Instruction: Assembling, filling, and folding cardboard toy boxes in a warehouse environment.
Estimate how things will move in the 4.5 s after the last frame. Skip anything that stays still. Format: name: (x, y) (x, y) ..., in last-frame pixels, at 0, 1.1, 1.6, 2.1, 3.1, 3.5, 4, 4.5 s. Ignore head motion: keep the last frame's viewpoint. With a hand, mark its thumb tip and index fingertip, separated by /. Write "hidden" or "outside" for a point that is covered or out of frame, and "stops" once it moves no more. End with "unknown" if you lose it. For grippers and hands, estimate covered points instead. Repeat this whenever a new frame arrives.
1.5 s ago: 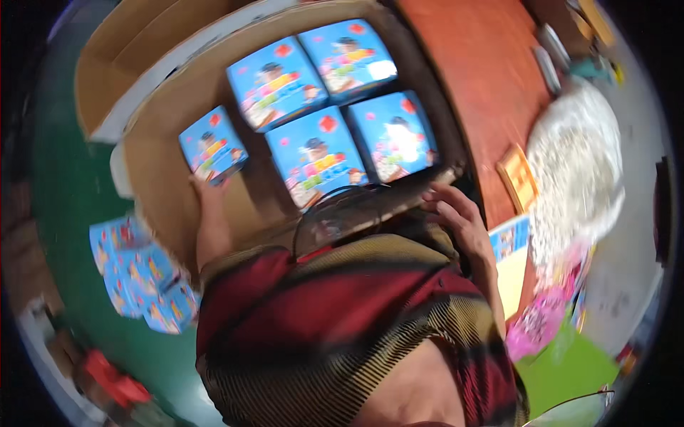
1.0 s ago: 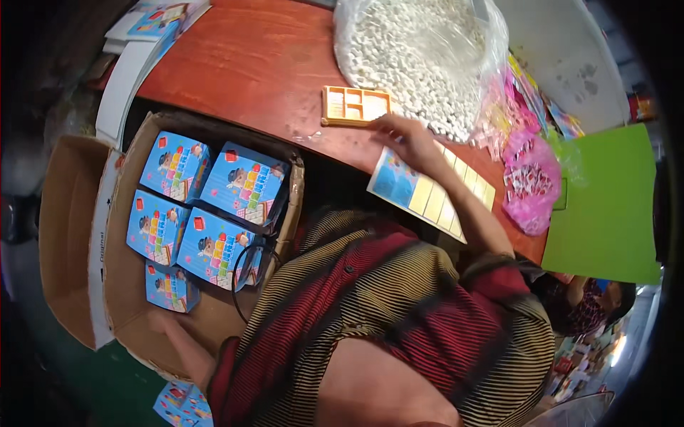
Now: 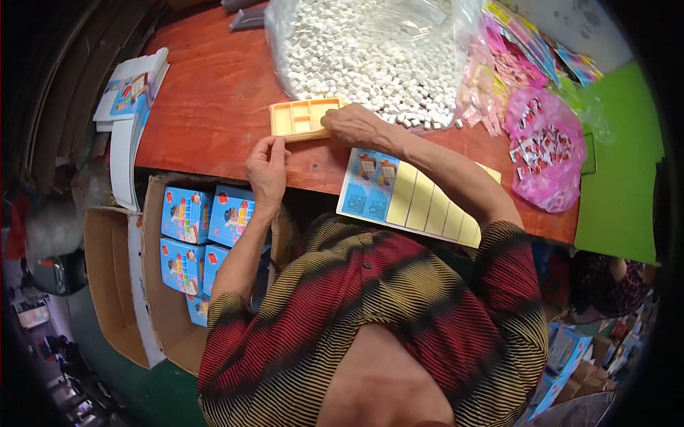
orange compartment tray: (307, 118) (333, 78) (351, 72) (353, 65) (338, 64) (347, 69) (334, 62) (329, 67)
left hand: (281, 142)/(287, 145) (337, 76)/(329, 73) (348, 68)/(356, 63) (347, 63)/(360, 60) (331, 57)/(345, 58) (341, 65)/(357, 60) (337, 64)/(343, 57) (327, 63)/(339, 65)
right hand: (337, 132)/(339, 130) (392, 69)/(391, 63) (397, 45)/(384, 40) (381, 68)/(383, 54) (477, 108)/(484, 105) (468, 115)/(473, 106) (466, 120)/(469, 117) (474, 137)/(474, 129)

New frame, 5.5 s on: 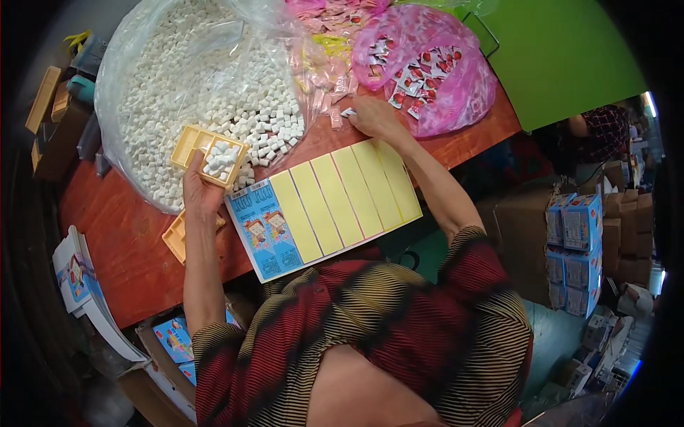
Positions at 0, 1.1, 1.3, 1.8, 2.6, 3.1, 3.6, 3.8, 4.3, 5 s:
orange compartment tray: (210, 156) (212, 163) (218, 161) (245, 150) (246, 147) (228, 161) (228, 150) (233, 149) (238, 157) (230, 211)
small red and white sachet: (348, 112) (350, 47) (322, 59) (238, 106) (223, 127) (210, 140) (207, 134) (212, 132) (218, 139) (208, 194)
handful of white candy pieces: (221, 160) (224, 172) (228, 171) (254, 162) (256, 160) (239, 174) (241, 159) (246, 159) (249, 168) (242, 224)
left hand: (200, 150)/(211, 141) (206, 158)/(214, 148) (212, 158)/(218, 148) (242, 144)/(242, 130) (242, 143)/(243, 128) (223, 158)/(227, 141) (193, 154)/(219, 131) (193, 156)/(225, 129) (225, 154)/(230, 142) (220, 211)/(221, 195)
right hand: (352, 115)/(360, 109) (346, 54)/(354, 47) (347, 55)/(350, 55) (240, 111)/(240, 104) (234, 125)/(226, 119) (270, 67)/(267, 67) (237, 73)/(239, 78) (241, 121)/(247, 127) (259, 139)/(263, 134) (268, 200)/(267, 190)

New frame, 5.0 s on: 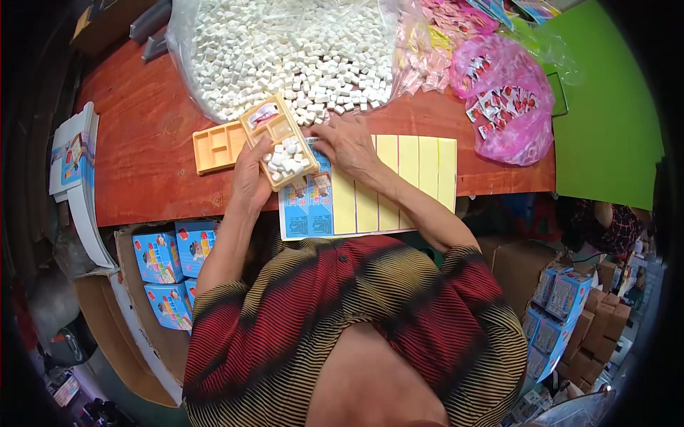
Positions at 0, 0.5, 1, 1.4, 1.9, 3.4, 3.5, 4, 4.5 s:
orange compartment tray: (279, 142) (268, 135) (270, 132) (270, 133) (262, 135) (263, 142) (263, 142) (267, 142) (278, 136)
small red and white sachet: (264, 115) (250, 110) (251, 106) (250, 106) (240, 111) (242, 118) (242, 118) (247, 117) (257, 114)
handful of white candy pieces: (286, 159) (276, 152) (280, 150) (281, 149) (272, 151) (273, 158) (273, 158) (279, 159) (289, 152)
left hand: (271, 137)/(275, 123) (256, 132)/(260, 118) (259, 129)/(262, 115) (258, 129)/(262, 115) (250, 133)/(254, 119) (251, 139)/(255, 124) (250, 140)/(255, 125) (255, 138)/(260, 124) (267, 134)/(270, 120)
right hand: (321, 147)/(324, 137) (326, 153)/(317, 139) (338, 150)/(336, 134) (332, 171)/(326, 158) (323, 150)/(321, 142) (322, 148)/(322, 144) (322, 150)/(322, 145) (327, 155)/(320, 146) (329, 147)/(319, 132)

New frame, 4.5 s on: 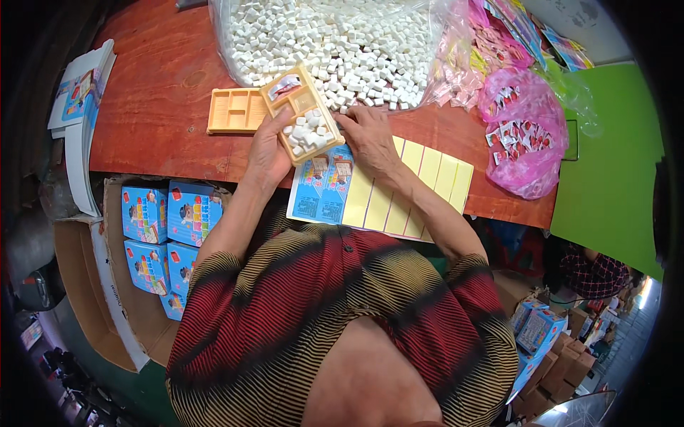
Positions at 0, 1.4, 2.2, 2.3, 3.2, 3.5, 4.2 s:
orange compartment tray: (301, 113) (318, 112) (339, 115) (340, 115) (345, 121) (350, 123) (366, 105)
blue label strip: (339, 177) (349, 170) (335, 114) (333, 114) (338, 120) (344, 120) (368, 110)
small red and white sachet: (285, 86) (308, 87) (328, 84) (330, 84) (336, 88) (343, 91) (369, 71)
handful of white candy pieces: (309, 132) (329, 129) (350, 141) (351, 140) (353, 146) (356, 147) (364, 139)
left hand: (291, 108)/(297, 96) (319, 109)/(314, 93) (328, 106)/(335, 96) (327, 105)/(335, 97) (333, 113)/(337, 105) (319, 102)/(348, 101) (351, 114)/(346, 107)
right hand: (348, 137)/(342, 119) (387, 197)/(381, 183) (386, 90)/(392, 79) (381, 94)/(388, 82) (367, 115)/(358, 116) (374, 116)/(363, 115) (387, 116)/(380, 112)

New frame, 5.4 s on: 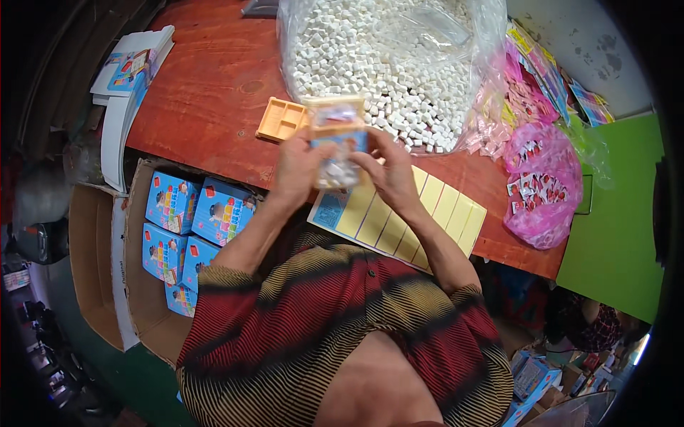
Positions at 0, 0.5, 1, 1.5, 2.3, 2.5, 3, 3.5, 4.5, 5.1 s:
orange compartment tray: (338, 142) (227, 118) (233, 95) (255, 76) stops
orange compartment tray: (286, 121) (302, 122) (307, 94) (353, 100) (358, 98) stops
blue label strip: (339, 142) (227, 114) (234, 92) (252, 75) stops
empty brown cardboard carton: (100, 265) (100, 265) (100, 265) (100, 265) (100, 272) (98, 274) (102, 261) (83, 252) stops
flat printed toy box blank: (124, 94) (124, 94) (124, 94) (124, 94) (124, 94) (124, 94) (124, 94) (124, 94) (137, 97) (127, 90)
small red and white sachet: (337, 114) (215, 102) (222, 83) (233, 83) stops
handful of white candy pieces: (338, 171) (236, 127) (234, 123) stops
left hand: (336, 147)/(340, 130) (224, 111)/(220, 107) (237, 89)/(236, 90) (263, 119)/(260, 115) (140, 230)/(139, 237) (144, 232)/(144, 236) (140, 235)/(143, 242) (135, 201)/(123, 199) (149, 134)/(127, 117) (98, 97)/(100, 97)
right hand: (358, 155)/(360, 138) (321, 149)/(324, 147) (328, 127)/(334, 123) (334, 127)/(334, 122) (231, 153)/(218, 137) (235, 152)/(222, 136) (228, 161)/(215, 146) (241, 145)/(237, 124) (241, 153)/(236, 130) (223, 151)/(224, 130)

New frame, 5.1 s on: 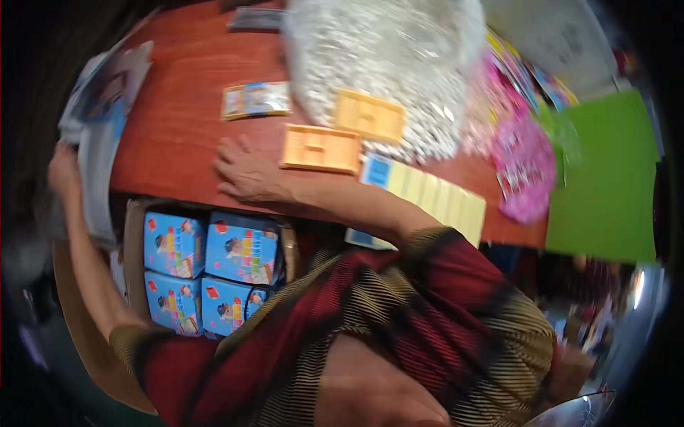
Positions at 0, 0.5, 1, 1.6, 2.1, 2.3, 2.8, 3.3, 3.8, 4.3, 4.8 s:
yellow sticker sheet with blue labels: (417, 205) (417, 219) (410, 185) (418, 194) stops
flat printed toy box blank: (98, 133) (82, 66) hidden outside (431, 9) (435, 51) (441, 87) (443, 80) (443, 79) (512, 120) (518, 257)
right hand: (226, 188)/(222, 166) (399, 269)/(394, 228) (396, 199)/(387, 175) (390, 231)/(394, 191) (382, 248)/(382, 213) (383, 255)/(381, 220) (385, 252)/(381, 227) (392, 248)/(392, 214) (399, 249)/(397, 217) (533, 167)/(509, 136) (540, 273)/(540, 233)

